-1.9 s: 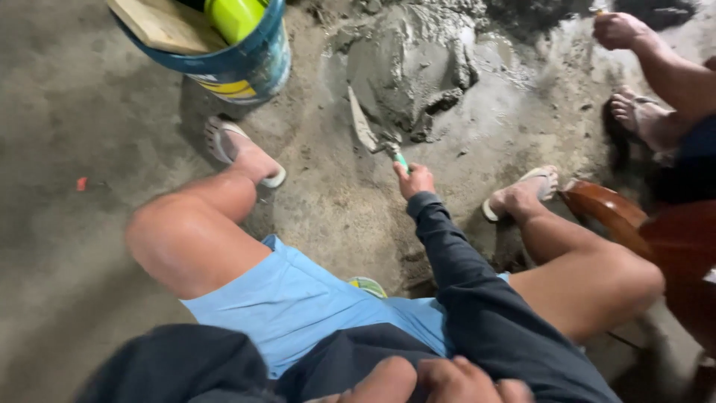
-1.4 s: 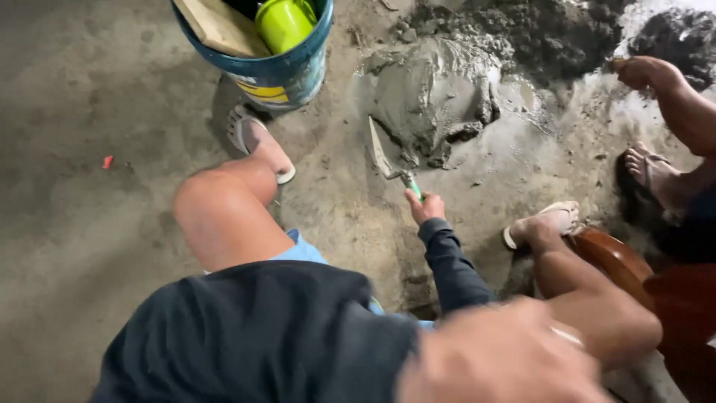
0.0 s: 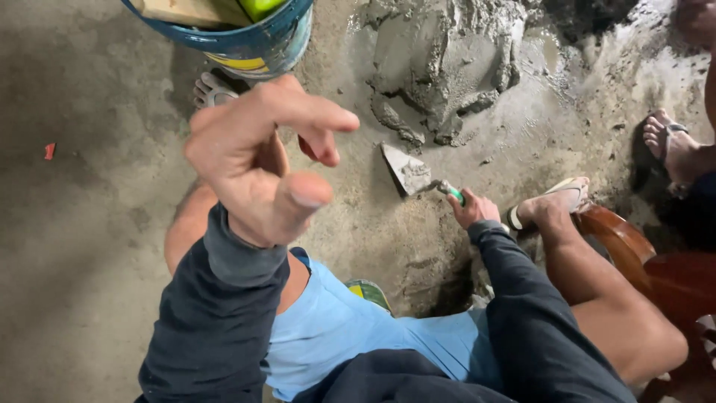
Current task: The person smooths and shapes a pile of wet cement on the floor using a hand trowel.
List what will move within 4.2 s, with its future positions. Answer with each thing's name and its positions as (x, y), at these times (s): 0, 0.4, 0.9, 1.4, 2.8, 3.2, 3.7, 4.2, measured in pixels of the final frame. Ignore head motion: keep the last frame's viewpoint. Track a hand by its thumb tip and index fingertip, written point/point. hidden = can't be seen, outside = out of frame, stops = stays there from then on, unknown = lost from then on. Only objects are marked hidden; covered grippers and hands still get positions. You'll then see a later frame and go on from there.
green-handled metal trowel: (417, 179) (397, 122) (403, 116) (400, 128) (368, 98) (370, 103) (419, 92) (391, 119)
left hand: (325, 191)/(345, 122) (341, 179)/(345, 123) (335, 182)/(346, 136) (339, 150)/(330, 169) (345, 145)/(330, 162) (332, 136)/(324, 151) (345, 147)/(335, 163) (371, 157)/(359, 166)
right hand: (447, 193)/(461, 194) (418, 147)/(431, 156) (438, 151)/(434, 165) (431, 163)/(429, 176) (384, 127)/(390, 140) (384, 146)/(392, 152) (433, 133)/(420, 141) (413, 155)/(421, 168)

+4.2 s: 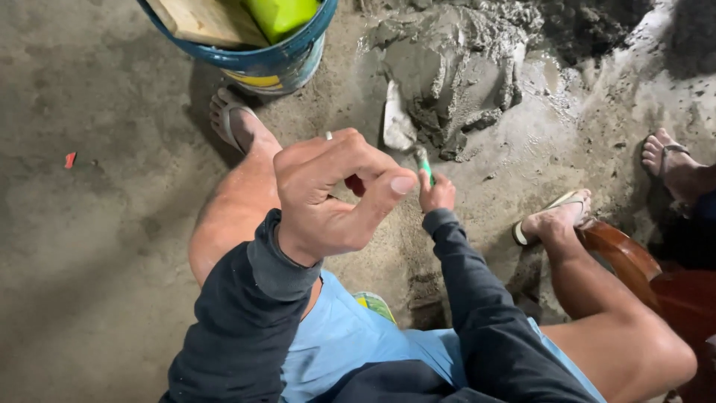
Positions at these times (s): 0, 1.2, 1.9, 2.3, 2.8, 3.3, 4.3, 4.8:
green-handled metal trowel: (401, 134) (390, 123) (430, 121) (445, 124) (429, 136) (434, 199) (375, 136) (415, 141)
left hand: (409, 175)/(397, 183) (403, 179)/(392, 187) (422, 179)/(408, 192) (435, 179)/(419, 193) (435, 176)/(420, 190) (432, 176)/(422, 188) (412, 158)/(405, 176) (414, 160)/(403, 180)
right hand: (422, 169)/(429, 182) (403, 158)/(415, 164) (460, 160)/(451, 175) (482, 154)/(486, 168) (457, 156)/(464, 166) (435, 199)/(445, 204) (423, 174)/(428, 183) (451, 174)/(444, 192)

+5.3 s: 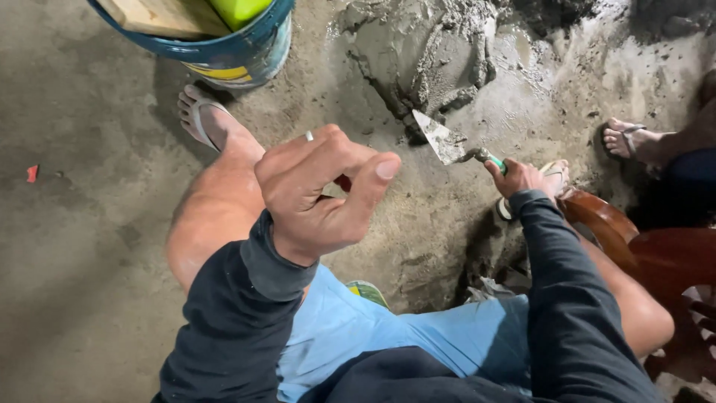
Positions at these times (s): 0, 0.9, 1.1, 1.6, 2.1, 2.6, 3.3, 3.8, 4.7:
green-handled metal trowel: (450, 147) (428, 183) (436, 161) (406, 156) (400, 116) (384, 154) (414, 124) (338, 215) (406, 162)
left hand: (387, 154)/(377, 174) (404, 168)/(395, 185) (405, 168)/(393, 184) (411, 179)/(399, 188) (401, 179)/(390, 188) (375, 163)/(370, 180) (338, 150)/(308, 202) (184, 136)/(241, 172) (242, 116)/(284, 161)
right hand: (488, 162)/(505, 174) (464, 185)/(482, 193) (468, 171)/(487, 177) (435, 172)/(456, 178) (423, 149)/(425, 172) (422, 179)/(429, 193) (438, 149)/(427, 176) (376, 214)/(394, 236) (440, 178)/(455, 194)

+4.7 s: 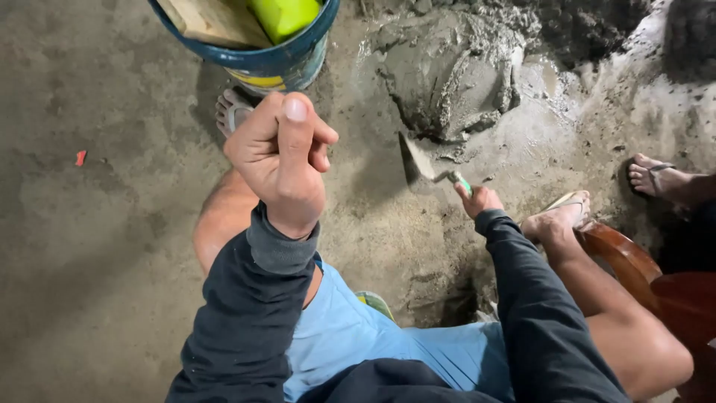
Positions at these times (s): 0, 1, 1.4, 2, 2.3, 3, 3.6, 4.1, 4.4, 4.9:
green-handled metal trowel: (424, 168) (422, 163) (410, 142) (437, 119) (412, 150) (406, 119) (394, 140) (392, 122) (385, 135) (438, 118)
left hand: (295, 105)/(323, 148) (320, 113)/(335, 153) (344, 121)/(333, 163) (334, 127)/(323, 173) (338, 120)/(346, 167) (359, 121)/(346, 171) (350, 119)/(339, 172) (350, 116)/(329, 170) (351, 126)/(342, 175) (341, 125)/(346, 173)
right hand: (457, 186)/(470, 203) (447, 183)/(463, 192) (425, 178)/(437, 191) (451, 158)/(445, 172) (440, 178)/(443, 194) (426, 149)/(435, 158) (413, 173)/(423, 179) (408, 159)/(420, 166) (424, 166)/(427, 175) (457, 155)/(445, 176)

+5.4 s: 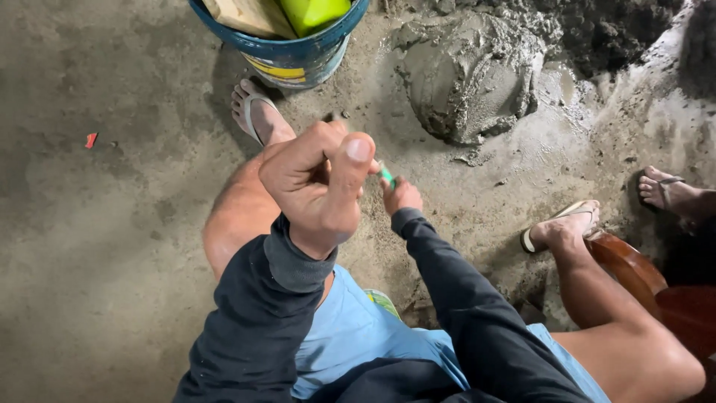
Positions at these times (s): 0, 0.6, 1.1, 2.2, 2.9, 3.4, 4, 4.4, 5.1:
green-handled metal trowel: (378, 168) (457, 148) (483, 196) (448, 175) (544, 134) (474, 156) (493, 175) (525, 149) (458, 188)
left hand: (365, 133)/(363, 180) (401, 149)/(382, 190) (416, 152)/(407, 187) (431, 155)/(416, 189) (439, 141)/(427, 165) (444, 152)/(426, 173) (469, 178)/(456, 198) (455, 162)/(447, 182) (458, 165)/(451, 181)
right hand: (382, 181)/(391, 187) (460, 195)/(465, 207) (486, 220)/(468, 224) (453, 201)/(431, 211) (520, 181)/(525, 178) (437, 198)/(454, 181) (449, 219)/(466, 203) (488, 185)/(495, 178) (417, 229)/(432, 214)

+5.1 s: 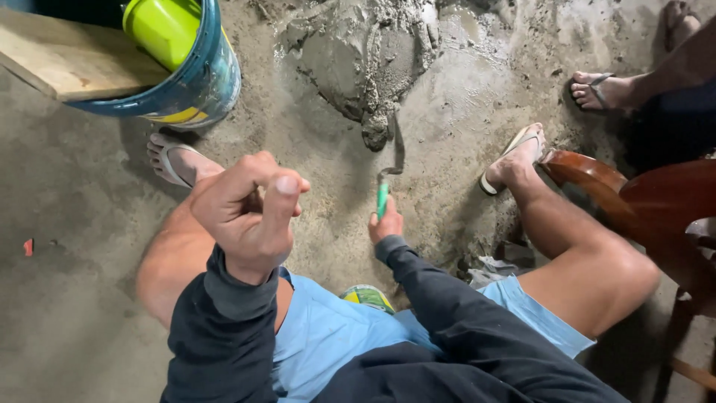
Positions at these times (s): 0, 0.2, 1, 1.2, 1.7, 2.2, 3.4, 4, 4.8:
green-handled metal trowel: (398, 160) (429, 137) (413, 141) (421, 144) (393, 147) (400, 174) (353, 163) (393, 83) (400, 128)
left hand: (291, 180)/(296, 196) (293, 180)/(295, 201) (308, 180)/(307, 200) (312, 178)/(304, 204) (326, 174)/(317, 199) (328, 174)/(322, 196) (323, 186)/(317, 203) (243, 184)/(249, 212) (282, 177)/(279, 202)
right hand: (377, 213)/(386, 194) (406, 188)/(410, 176) (410, 204)/(414, 191) (429, 182)/(441, 183) (419, 184)/(431, 181) (434, 205)/(446, 193) (395, 190)/(407, 185) (414, 122)/(417, 141) (431, 124)/(451, 129)

